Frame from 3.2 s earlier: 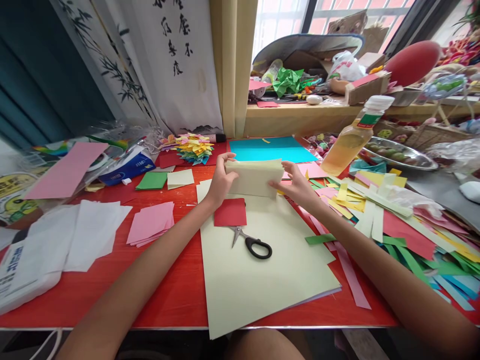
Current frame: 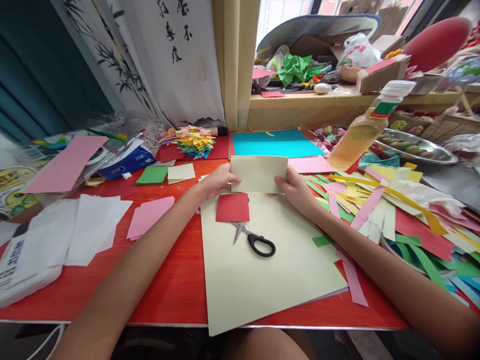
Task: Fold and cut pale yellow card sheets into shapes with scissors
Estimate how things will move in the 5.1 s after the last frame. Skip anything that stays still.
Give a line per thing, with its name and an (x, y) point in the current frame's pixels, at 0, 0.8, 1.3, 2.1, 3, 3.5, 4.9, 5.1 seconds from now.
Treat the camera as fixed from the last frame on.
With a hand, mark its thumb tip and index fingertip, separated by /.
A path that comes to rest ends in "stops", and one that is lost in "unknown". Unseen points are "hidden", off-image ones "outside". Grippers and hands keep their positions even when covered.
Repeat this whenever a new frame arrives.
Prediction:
red paper square: (233, 208) (233, 208) (237, 191) (244, 181) (241, 179) (239, 181) (245, 178) (247, 177)
left hand: (244, 182)/(246, 172) (244, 185)/(234, 188) (233, 194)/(239, 183) (238, 169)/(236, 164) (234, 186)/(232, 180) (232, 186)/(230, 160) (234, 178)/(227, 172) (235, 177)/(229, 175)
right hand: (276, 178)/(270, 167) (277, 177)/(274, 168) (276, 179)/(274, 165) (270, 183)/(265, 175) (270, 181)/(261, 171) (270, 185)/(260, 174) (275, 174)/(265, 179) (271, 178)/(269, 182)

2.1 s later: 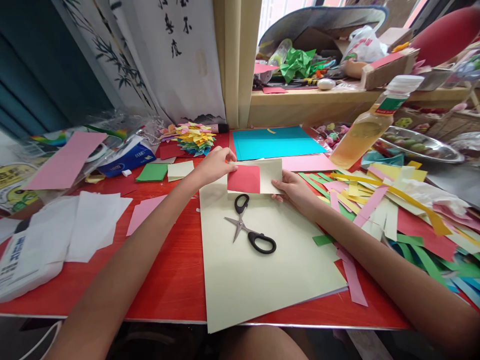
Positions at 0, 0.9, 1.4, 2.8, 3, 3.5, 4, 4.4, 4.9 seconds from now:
pale yellow card stack: (263, 175) (259, 173) (258, 174) (265, 166) stops
left hand: (238, 167)/(236, 162) (233, 184)/(232, 179) (231, 184)/(230, 158) (233, 176)/(227, 170) (234, 175)/(228, 173) (235, 177)/(232, 176) (236, 178)/(232, 175) (243, 183)/(238, 180) (240, 181)/(235, 183)
right hand: (270, 181)/(265, 174) (270, 180)/(261, 169) (271, 184)/(260, 173) (276, 173)/(265, 177) (271, 177)/(269, 181) (266, 180)/(259, 187) (266, 181)/(261, 189) (264, 182)/(260, 186) (262, 185)/(259, 187)

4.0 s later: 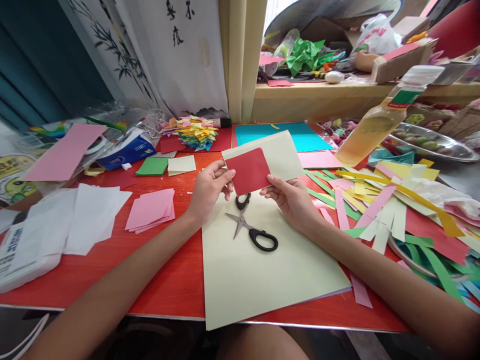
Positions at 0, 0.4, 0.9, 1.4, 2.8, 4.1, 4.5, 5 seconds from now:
pale yellow card stack: (269, 160) (269, 158) (269, 157) (273, 157) (258, 169) (259, 160) (251, 160) (249, 152)
red paper square: (249, 171) (247, 171) (247, 170) (250, 166) (239, 174) (239, 168) (232, 167) (228, 161)
left hand: (238, 172)/(234, 170) (245, 177)/(240, 175) (242, 175)/(236, 178) (251, 182)/(237, 154) (233, 181)/(234, 177) (236, 177)/(234, 172) (230, 175)/(228, 170) (226, 169)/(225, 164)
right hand: (269, 176)/(264, 184) (267, 177)/(263, 181) (265, 180)/(262, 182) (269, 177)/(265, 182) (278, 175)/(270, 174) (291, 160)/(286, 158) (267, 238)/(243, 211) (257, 219)/(252, 214)

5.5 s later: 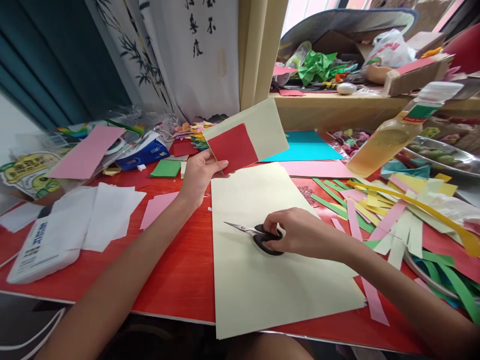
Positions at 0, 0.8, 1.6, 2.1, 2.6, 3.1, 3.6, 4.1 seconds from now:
pale yellow card stack: (253, 134) (270, 135) (273, 138) (272, 138) (274, 140) (275, 143) (277, 149) (278, 152)
red paper square: (233, 148) (246, 151) (248, 154) (248, 154) (250, 157) (251, 159) (253, 164) (253, 166)
black-handled scissors: (257, 235) (287, 188) stops
left hand: (230, 161)/(231, 153) (242, 163)/(243, 157) (247, 165)/(246, 158) (245, 167)/(247, 161) (248, 169)/(249, 164) (250, 170)/(250, 167) (250, 175)/(248, 177) (253, 178)/(244, 183)
right hand: (269, 242)/(273, 240) (279, 196)/(288, 212) (275, 197)/(293, 215) (273, 197)/(290, 218) (273, 197)/(291, 220) (275, 201)/(292, 219) (277, 201)/(293, 219) (278, 203)/(289, 217)

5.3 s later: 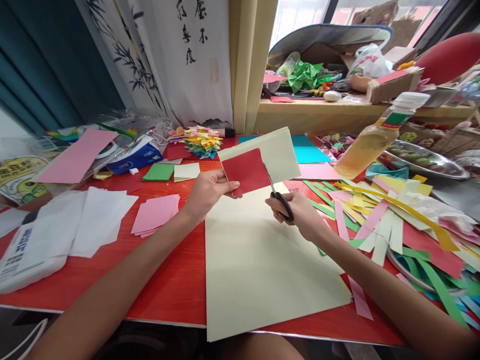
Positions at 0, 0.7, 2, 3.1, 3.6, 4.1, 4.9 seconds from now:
pale yellow card stack: (267, 158) (269, 162) (272, 167) (274, 177) (275, 181) (273, 183) (264, 169)
red paper square: (246, 172) (248, 175) (251, 179) (250, 184) (251, 186) (250, 188) (242, 176)
black-handled scissors: (276, 193) (277, 194) (278, 194) (319, 171) (316, 172) (307, 172) (278, 197)
left hand: (245, 182)/(238, 187) (246, 184)/(242, 187) (249, 188)/(248, 188) (243, 194)/(245, 189) (244, 193)/(242, 192) (247, 196)/(244, 190) (237, 186)/(234, 185)
right hand: (270, 205)/(281, 219) (270, 206)/(282, 219) (268, 203)/(278, 216) (293, 175)/(290, 173) (287, 182)/(286, 171) (283, 185)/(283, 173) (273, 195)/(283, 222)

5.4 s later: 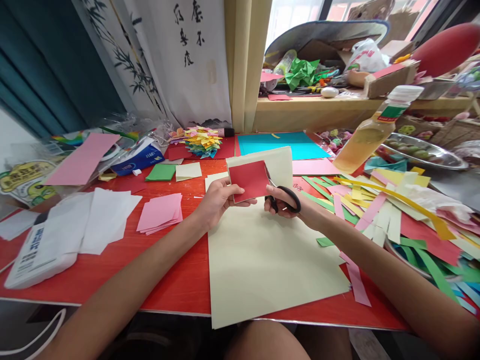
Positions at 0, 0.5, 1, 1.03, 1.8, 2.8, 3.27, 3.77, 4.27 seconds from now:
right hand: (266, 186)/(268, 210) (268, 187)/(275, 211) (267, 186)/(273, 210) (267, 186)/(273, 210) (270, 184)/(268, 212) (277, 188)/(278, 220) (271, 184)/(269, 210) (268, 186)/(274, 210) (266, 188)/(274, 213)

